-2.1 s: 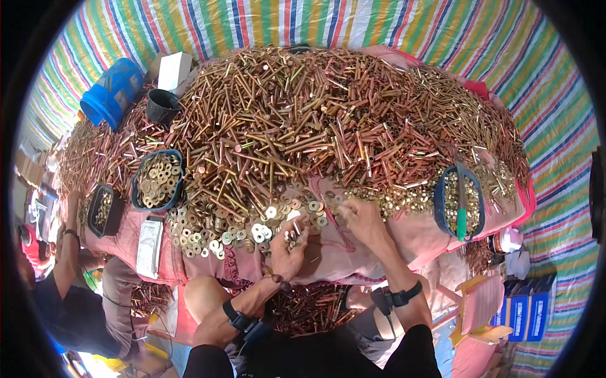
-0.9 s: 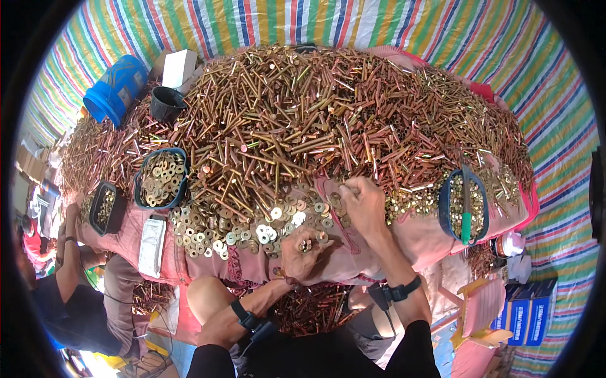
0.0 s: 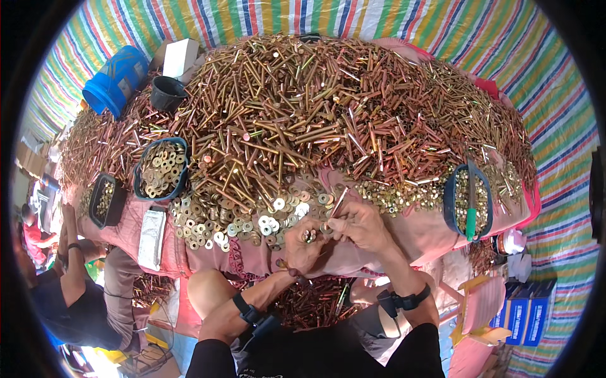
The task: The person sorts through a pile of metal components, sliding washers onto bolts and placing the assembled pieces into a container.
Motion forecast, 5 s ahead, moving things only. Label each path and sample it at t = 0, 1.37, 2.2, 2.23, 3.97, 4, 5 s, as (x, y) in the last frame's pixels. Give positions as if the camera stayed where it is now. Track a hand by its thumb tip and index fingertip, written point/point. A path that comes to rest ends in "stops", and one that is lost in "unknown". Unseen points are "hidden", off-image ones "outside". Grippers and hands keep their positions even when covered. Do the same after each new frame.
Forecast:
bunch of metal bolts: (310, 235) (307, 242) (310, 244) (310, 244) (305, 248) (308, 247) (312, 237)
left hand: (328, 237)/(323, 230) (319, 235)/(322, 220) (321, 234)/(323, 220) (321, 234)/(323, 220) (316, 239)/(323, 228) (316, 239)/(324, 228) (326, 231)/(327, 214)
right hand: (330, 222)/(332, 221) (357, 187)/(362, 187) (332, 225)/(328, 216) (333, 226)/(327, 217) (318, 236)/(332, 230) (318, 236)/(332, 230) (338, 182)/(343, 183)

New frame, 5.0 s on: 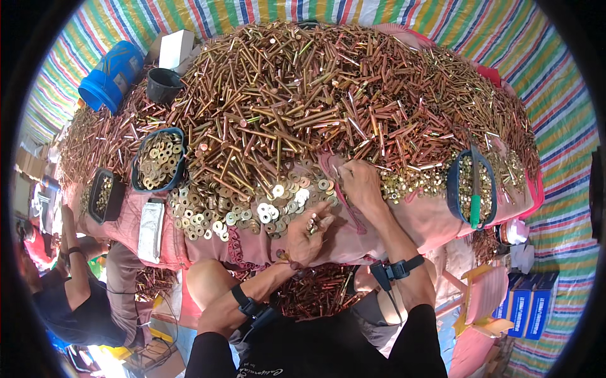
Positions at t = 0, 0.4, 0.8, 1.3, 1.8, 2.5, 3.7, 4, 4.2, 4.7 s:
copper-colored metal sleeve: hidden hidden hidden hidden (364, 185) (337, 211) (323, 217) (324, 216) (325, 217) hidden
left hand: (328, 219)/(328, 201) (327, 224)/(334, 200) (323, 228)/(333, 214) (324, 226)/(326, 198) (316, 231)/(331, 206) (321, 228)/(334, 207) (322, 222)/(325, 204) (323, 223)/(325, 205) stops
right hand: (340, 169)/(345, 170) (331, 203)/(330, 214) (329, 211)/(334, 214) (382, 156)/(392, 150) (383, 172)/(381, 170) (343, 196)/(349, 194) (347, 167)/(349, 166) (348, 178)/(349, 174) (342, 199)/(335, 196) (334, 218)/(329, 204)

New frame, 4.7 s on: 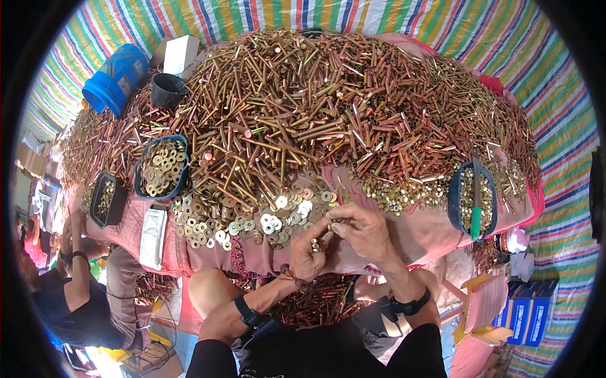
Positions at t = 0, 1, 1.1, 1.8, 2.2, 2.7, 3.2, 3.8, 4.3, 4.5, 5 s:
bunch of metal bolts: (315, 245) (313, 244) (314, 245) (314, 245) (303, 235) (316, 242) stops
right hand: (336, 229)/(331, 216) (329, 234)/(331, 220) (326, 234)/(332, 224) (325, 238)/(335, 227) (340, 233)/(352, 234) (325, 197)/(331, 191) (323, 225)/(327, 230) (366, 179)/(360, 166) (363, 175)/(371, 179) (361, 170)/(374, 177) (343, 207)/(343, 211)

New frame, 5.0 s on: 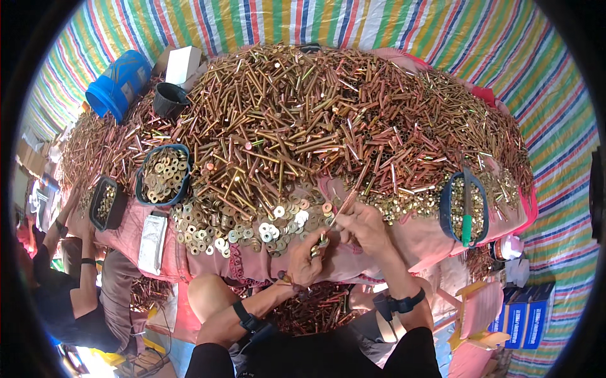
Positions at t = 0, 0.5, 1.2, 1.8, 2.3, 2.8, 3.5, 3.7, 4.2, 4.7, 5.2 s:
copper-colored metal sleeve: (345, 206) (325, 238) (317, 240) (318, 238) hidden hidden hidden hidden hidden hidden hidden
left hand: (315, 247)/(326, 227) (317, 250)/(321, 224) (315, 245)/(323, 227) (319, 244)/(323, 228) (313, 246)/(324, 224) (315, 246)/(325, 224) (316, 248)/(329, 233) (318, 249)/(330, 234) (320, 246)/(329, 233) (323, 250)/(330, 235) (317, 248)/(315, 220)
right hand: (339, 216)/(339, 220) (328, 242)/(337, 235) (362, 199)/(364, 199) (350, 212)/(352, 209) (334, 233)/(325, 224) (334, 234)/(328, 224) (326, 248)/(327, 236) (327, 246)/(327, 234) (325, 247)/(329, 239) (337, 235)/(343, 232) (338, 224)/(336, 216)

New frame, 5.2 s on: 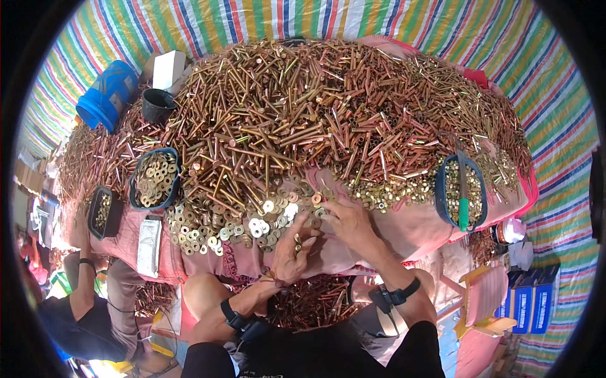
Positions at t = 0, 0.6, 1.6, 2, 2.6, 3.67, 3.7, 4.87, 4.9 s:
bunch of metal bolts: (299, 242) (310, 245) (310, 244) (311, 243) (312, 245) (312, 245) (312, 245) (304, 244) (306, 244)
copper-colored metal sleeve: hidden hidden hidden hidden hidden (323, 215) (322, 217) (306, 231) (309, 231)
left hand: (309, 241)/(305, 213) (309, 244)/(315, 212) (310, 243)/(317, 220) (314, 240)/(321, 223) (315, 240)/(320, 226) (311, 244)/(321, 229) (311, 244)/(320, 229) (305, 241)/(307, 215) (305, 241)/(309, 215)
right hand: (328, 216)/(326, 207) (309, 232)/(309, 232) (352, 175)/(345, 163) (352, 178)/(347, 170) (354, 180)/(347, 164) (324, 212)/(325, 204) (322, 213)/(325, 203) (351, 195)/(349, 190) (350, 195)/(348, 190)

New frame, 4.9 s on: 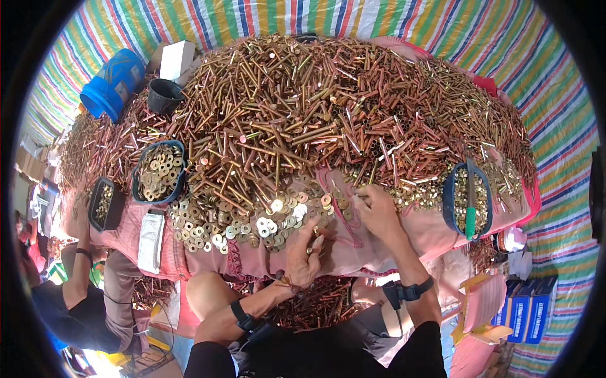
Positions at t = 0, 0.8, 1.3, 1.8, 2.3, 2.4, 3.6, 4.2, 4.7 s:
left hand: (311, 243)/(317, 217) (312, 247)/(322, 223) (310, 248)/(321, 225) (316, 249)/(322, 230) (316, 248)/(322, 233) (315, 249)/(322, 235) (313, 235)/(317, 226) stops
right hand: (358, 197)/(356, 193) (326, 236)/(322, 226) (318, 240)/(321, 220) (319, 242)/(324, 229) (316, 247)/(322, 235) (317, 248)/(323, 234) (349, 180)/(352, 183) (341, 182)/(344, 182) (363, 173)/(363, 171)

